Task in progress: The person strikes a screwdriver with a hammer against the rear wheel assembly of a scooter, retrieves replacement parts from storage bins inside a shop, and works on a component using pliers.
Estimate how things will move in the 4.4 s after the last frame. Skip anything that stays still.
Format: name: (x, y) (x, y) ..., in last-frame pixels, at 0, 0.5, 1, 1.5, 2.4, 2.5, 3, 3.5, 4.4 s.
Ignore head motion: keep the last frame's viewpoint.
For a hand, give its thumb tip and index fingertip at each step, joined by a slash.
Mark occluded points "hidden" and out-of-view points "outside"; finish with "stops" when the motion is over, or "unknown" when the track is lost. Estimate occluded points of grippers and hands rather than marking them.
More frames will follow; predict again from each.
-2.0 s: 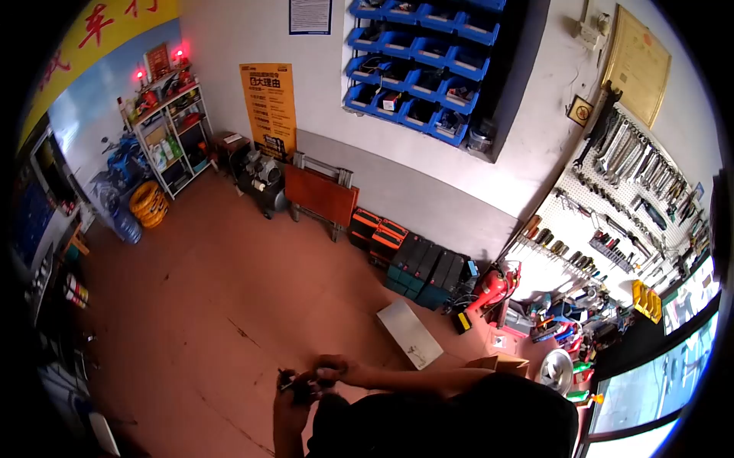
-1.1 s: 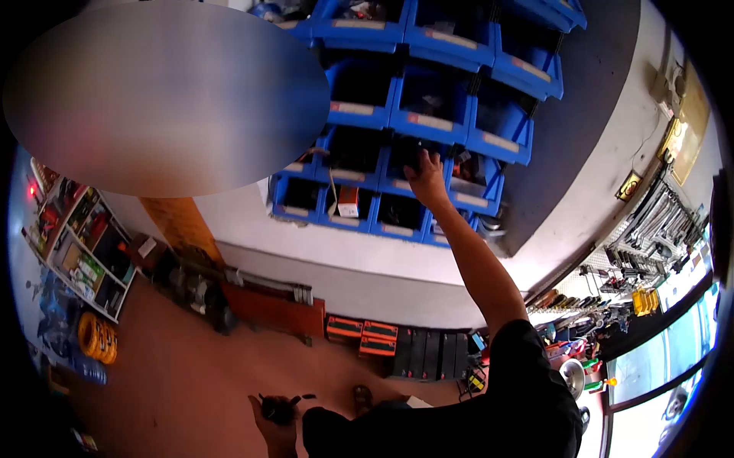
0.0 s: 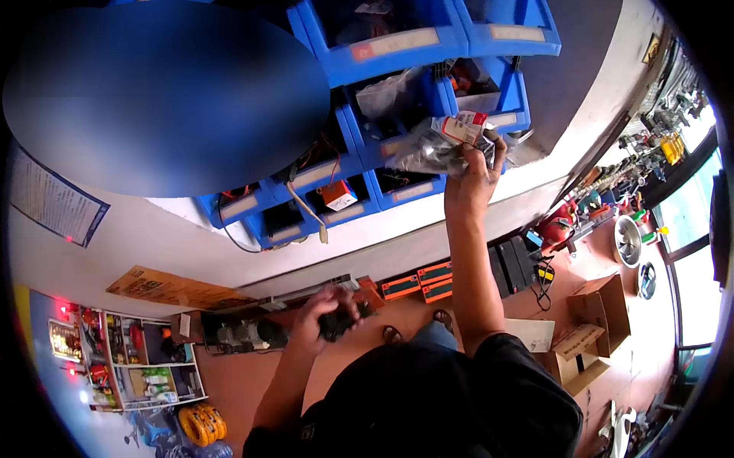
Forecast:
black ignition lock with keys: (337, 322) (424, 256) (402, 313) (409, 282) (363, 349) (349, 358) (301, 348) (311, 356) (333, 356)
clear parts bag with red and white label: (440, 145) (440, 203) (406, 269) (416, 240) (443, 195) (457, 227) (445, 226) (421, 174) (383, 106)
grayish translucent parts bag: (385, 94) (385, 94) (380, 100) (438, 228) (453, 174) (451, 207) (426, 207) (369, 89) (372, 76)
left hand: (331, 300)/(347, 294) (423, 223)/(425, 208) (392, 292)/(399, 277) (400, 258)/(403, 239) (345, 335)/(356, 324) (328, 342)/(340, 332) (284, 329)/(297, 324) (295, 333)/(311, 332) (329, 329)/(343, 333)
right hand: (470, 146)/(486, 131) (491, 173)/(481, 162) (399, 98)/(391, 78) (446, 250)/(437, 211) (463, 226)/(446, 164) (476, 265)/(453, 202) (453, 268)/(443, 199) (377, 98)/(380, 81) (390, 116)/(388, 98)

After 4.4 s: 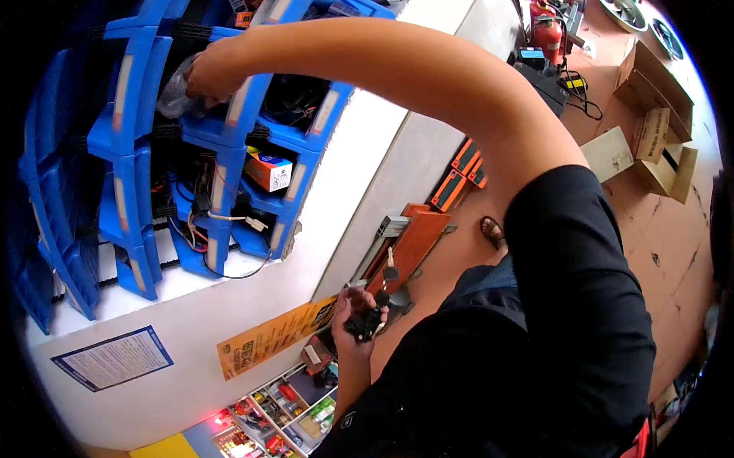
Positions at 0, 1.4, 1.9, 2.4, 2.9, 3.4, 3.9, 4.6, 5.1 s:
black ignition lock with keys: (362, 322) (385, 323) (442, 290) (703, 272) hidden hidden hidden hidden hidden
clear parts bag with red and white label: (197, 101) (224, 81) (224, 81) hidden hidden hidden hidden hidden hidden
left hand: (340, 298)/(360, 292) (368, 300)/(383, 294) (425, 256)/(445, 256) (711, 237)/(713, 253) unknown
right hand: (212, 98)/(203, 88) (289, 117)/(288, 110) (518, 229)/(518, 219) (704, 286)/(706, 276) unknown

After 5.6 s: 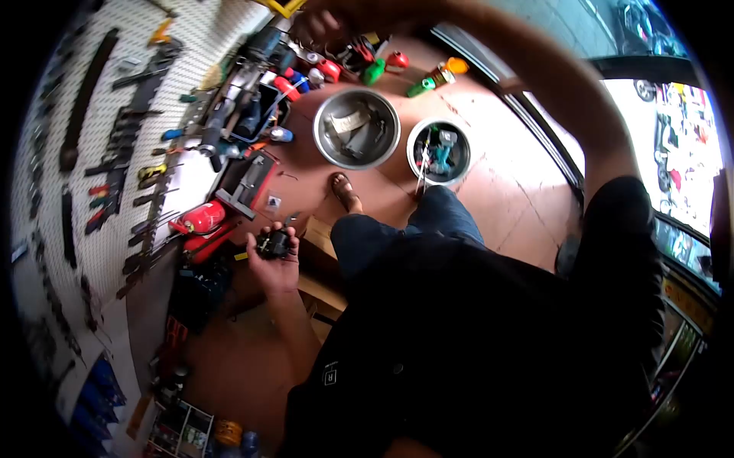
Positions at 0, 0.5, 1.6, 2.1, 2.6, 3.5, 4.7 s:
black ignition lock with keys: (273, 244) (388, 214) (396, 218) (391, 216) (387, 216) (305, 221) hidden
black and red flashlight: hidden (420, 151) (420, 151) (417, 152) (422, 168) hidden hidden
long screwdriver with yellow and black handle: (424, 166) (424, 166) (450, 163) stops
left hand: (255, 228)/(274, 223) (373, 202)/(387, 208) (384, 209)/(394, 216) (380, 208)/(390, 214) (376, 208)/(386, 215) (272, 203)/(302, 206) unknown
right hand: (351, 62)/(337, 53) (446, 172)/(447, 173) (444, 167)/(446, 162) (415, 156)/(422, 156) (420, 171)/(426, 173) outside unknown

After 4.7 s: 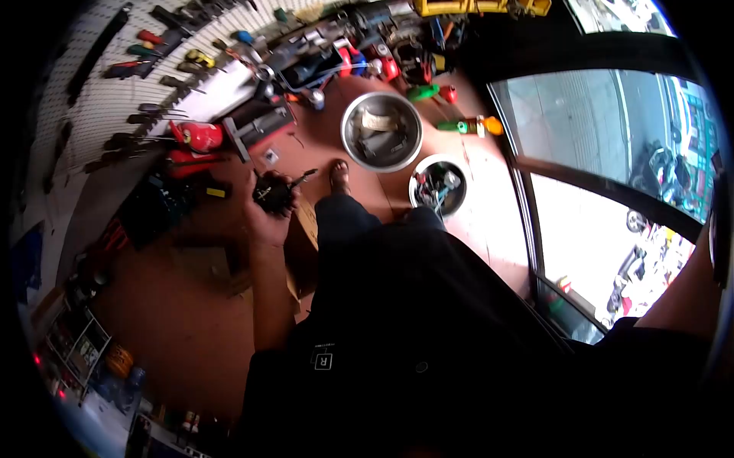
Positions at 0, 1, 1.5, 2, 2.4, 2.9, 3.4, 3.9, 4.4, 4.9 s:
black ignition lock with keys: hidden (269, 208) (287, 208) (349, 190) (443, 251) (419, 230) (428, 227) (428, 228) (429, 222) (428, 217)
metal long-nose pliers: hidden hidden hidden hidden (464, 232) (433, 215) (441, 209) (442, 212) (443, 203) (441, 196)

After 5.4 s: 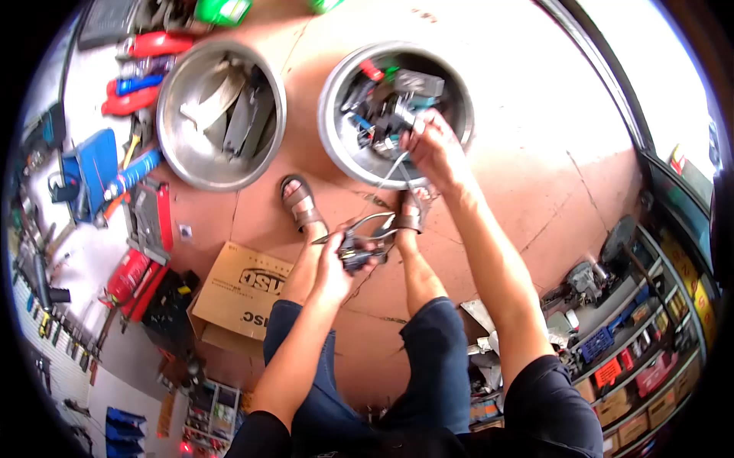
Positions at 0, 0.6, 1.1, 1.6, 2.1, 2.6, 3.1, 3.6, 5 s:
black ignition lock with keys: (356, 256) (441, 416) hidden hidden hidden hidden hidden hidden hidden
metal long-nose pliers: (356, 235) (461, 393) hidden hidden hidden hidden hidden hidden hidden
left hand: (336, 230)/(357, 224) (484, 398)/(478, 348) unknown

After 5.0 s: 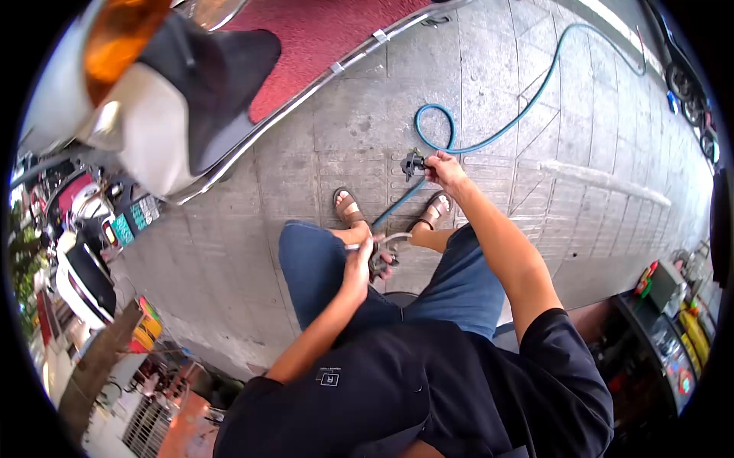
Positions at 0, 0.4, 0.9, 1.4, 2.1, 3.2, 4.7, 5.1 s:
black ignition lock with keys: (380, 262) (367, 158) (371, 145) (354, 137) (349, 132) (366, 136) (356, 138) (353, 138)
metal long-nose pliers: (380, 244) (374, 142) (378, 132) (420, 117) (392, 140) (389, 143) (375, 146) (370, 146)
black and silver lock with mounting bracket: (415, 165) (406, 139) (389, 150) (389, 150) (389, 150) hidden hidden hidden
left hand: (366, 238)/(382, 238) (361, 134)/(376, 136) (362, 126)/(378, 134) (337, 116)/(357, 124) (336, 116)/(349, 124) (353, 115)/(367, 128) (349, 121)/(355, 129) (347, 121)/(351, 129)
right hand: (425, 160)/(427, 161) (407, 136)/(410, 134) (388, 146)/(387, 128) (430, 136)/(420, 139) (396, 159)/(394, 155) (400, 160)/(405, 154) (387, 163)/(391, 156) (385, 161)/(387, 157)

